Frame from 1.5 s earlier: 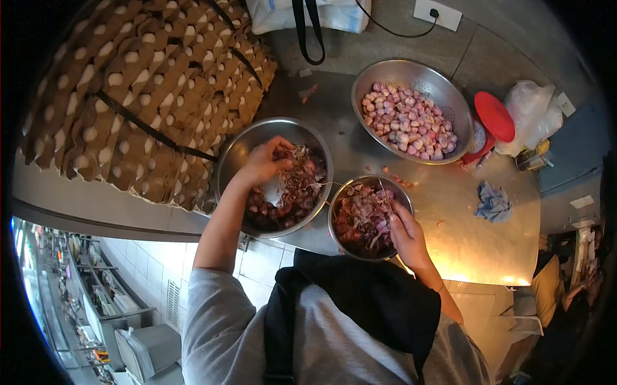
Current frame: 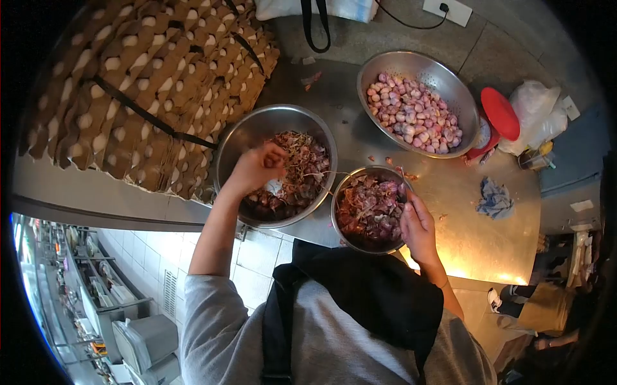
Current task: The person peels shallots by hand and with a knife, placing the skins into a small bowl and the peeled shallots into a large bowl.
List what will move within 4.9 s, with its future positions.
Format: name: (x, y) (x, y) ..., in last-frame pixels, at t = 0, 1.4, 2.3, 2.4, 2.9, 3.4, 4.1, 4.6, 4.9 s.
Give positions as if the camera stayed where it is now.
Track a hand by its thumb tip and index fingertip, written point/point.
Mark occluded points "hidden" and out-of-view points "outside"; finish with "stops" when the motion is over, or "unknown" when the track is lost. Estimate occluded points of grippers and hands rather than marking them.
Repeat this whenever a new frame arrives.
small paring knife: (405, 188) (406, 186) (402, 183) (402, 184) (401, 182) (400, 184) (397, 190) (392, 204) (393, 204)
left hand: (285, 173)/(283, 160) (293, 157)/(289, 155) (295, 156)/(300, 148) (298, 163)/(301, 154) (290, 176)/(289, 171) (297, 154)/(297, 147) (384, 193)/(388, 179) (377, 190)/(382, 181) (378, 191)/(381, 182)
right hand: (407, 206)/(402, 191) (408, 208)/(402, 193) (406, 207)/(400, 192) (406, 208)/(400, 191) (406, 209)/(400, 193) (405, 208)/(400, 194) (404, 216)/(396, 195) (401, 227)/(400, 202) (401, 227)/(399, 203)

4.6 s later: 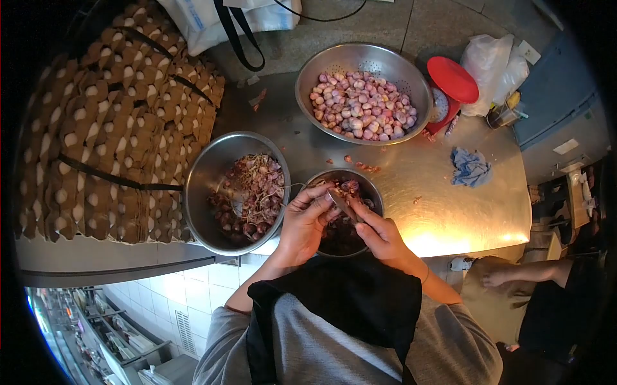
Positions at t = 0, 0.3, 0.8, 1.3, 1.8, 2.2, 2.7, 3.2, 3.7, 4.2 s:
small paring knife: (344, 206) (345, 205) (350, 187) (348, 182) (354, 191) (345, 201) (350, 184) (358, 189) (350, 196) (344, 198)
shallot: (334, 197) (335, 197) (352, 200) (349, 200) (337, 199) (338, 197) (348, 197) (344, 198) (341, 195) (338, 201)
left hand: (324, 197)/(327, 187) (325, 198)/(326, 188) (345, 203)/(345, 189) (347, 206)/(343, 189) (330, 198)/(334, 188) (335, 202)/(332, 193) (345, 203)/(345, 187) (341, 204)/(341, 187) (338, 200)/(330, 187) (343, 205)/(323, 189)
right hand: (358, 228)/(353, 202) (359, 227)/(353, 203) (364, 209)/(358, 205) (363, 205)/(356, 203) (363, 214)/(353, 192) (355, 223)/(348, 199) (362, 208)/(356, 195) (367, 209)/(362, 184) (362, 219)/(354, 192) (359, 218)/(356, 190)

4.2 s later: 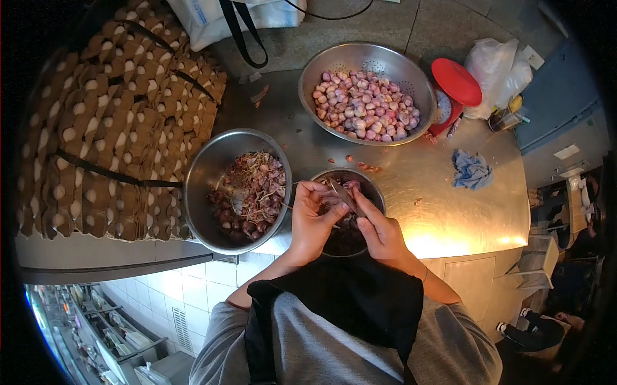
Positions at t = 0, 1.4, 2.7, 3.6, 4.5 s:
small paring knife: (347, 199) (361, 183) (353, 192) (349, 193) (366, 186)
left hand: (346, 206)/(326, 189) (339, 201)/(335, 191) (343, 199)/(342, 192) (343, 200)/(340, 192) (340, 201)/(337, 188)
right hand: (361, 219)/(360, 191) (372, 207)/(362, 188) (364, 214)/(355, 192) (362, 214)/(353, 194) (374, 206)/(367, 183)

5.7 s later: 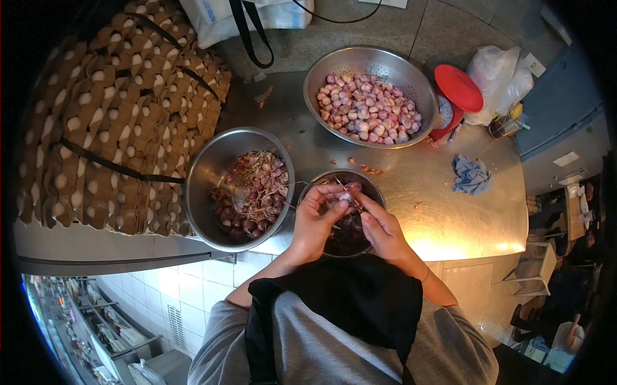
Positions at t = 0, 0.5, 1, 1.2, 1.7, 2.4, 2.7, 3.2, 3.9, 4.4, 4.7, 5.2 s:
small paring knife: (351, 196) (360, 189) (347, 199) (362, 188) (354, 192) (359, 187) (355, 188) (352, 192) (349, 195) (352, 193) (354, 192) (356, 190)
shallot: (345, 199) (346, 197) (342, 199) (344, 199) (346, 197) (326, 178) hidden hidden hidden hidden hidden hidden
left hand: (344, 202)/(340, 191) (343, 200)/(334, 187) (344, 202)/(331, 181) (344, 204)/(330, 182) (345, 204)/(342, 191) (326, 179)/(326, 174) (329, 100)/(323, 77) (226, 169)/(231, 165) (262, 190)/(260, 170) (253, 170)/(241, 162) (248, 163)/(244, 158) (242, 167)/(234, 160)
right hand: (362, 216)/(356, 195) (370, 210)/(364, 190) (361, 218)/(356, 195) (373, 206)/(366, 186) (365, 212)/(355, 193) (368, 209)/(361, 186) (364, 211)/(357, 189) (359, 215)/(353, 193) (356, 216)/(350, 196) (356, 210)/(352, 189) stops

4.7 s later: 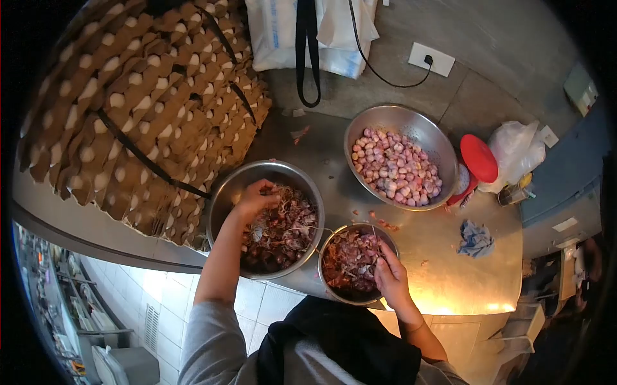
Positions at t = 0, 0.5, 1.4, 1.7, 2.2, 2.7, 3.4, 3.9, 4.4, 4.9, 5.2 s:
small paring knife: (378, 245) (381, 244) (352, 258) (333, 257) (345, 257) (375, 238) (392, 246) (364, 263) (375, 253) (379, 253) (386, 256)
shallot: hidden hidden (271, 211) (321, 242) (337, 254) (369, 252) (361, 256) (361, 256) (367, 262) (367, 260) (357, 258)
left hand: (280, 197)/(276, 191) (273, 199)/(266, 191) (267, 212)/(272, 204) (318, 244)/(324, 232) (341, 260)/(337, 248) (363, 258)/(365, 243) (356, 258)/(361, 249) (361, 260)/(360, 250) (368, 269)/(367, 252) (366, 265)/(367, 252) (359, 263)/(359, 247)
right hand: (378, 261)/(379, 242) (379, 259)/(380, 241) (351, 281)/(354, 260) (334, 277)/(339, 253) (346, 280)/(352, 259) (380, 262)/(377, 259) (394, 262)/(392, 247) (369, 284)/(373, 261) (379, 274)/(377, 266) (387, 272)/(380, 267) (387, 273)/(389, 249)

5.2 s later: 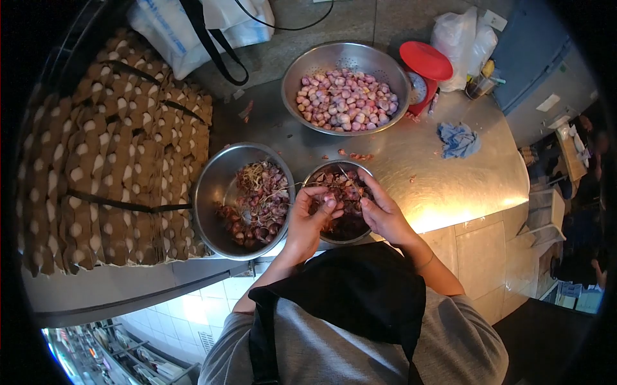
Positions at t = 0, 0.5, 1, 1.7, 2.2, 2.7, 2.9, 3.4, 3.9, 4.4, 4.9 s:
small paring knife: (355, 186) (337, 208) (346, 198) (349, 196) (351, 186) (351, 191) (352, 192) (345, 201) (348, 201) (361, 185) (347, 198)
shallot: (329, 198) (332, 203) (338, 201) (338, 200) (335, 195) (332, 193) (336, 194) (341, 197) (339, 201) (344, 201) (340, 198)
left hand: (332, 202)/(327, 188) (332, 206)/(331, 193) (332, 207)/(332, 198) (335, 206)/(334, 190) (328, 197)/(334, 184) (325, 193)/(329, 181) (330, 197)/(334, 185) (334, 200)/(336, 193) (333, 199)/(332, 194) (336, 204)/(339, 193) (337, 201)/(332, 180)
right hand: (363, 202)/(357, 178) (354, 224)/(345, 194) (360, 219)/(348, 202) (363, 214)/(352, 198) (366, 205)/(353, 188) (363, 211)/(353, 194) (363, 208)/(354, 186) (360, 218)/(355, 190) (359, 216)/(357, 187) (370, 198)/(363, 181) (360, 215)/(352, 194)

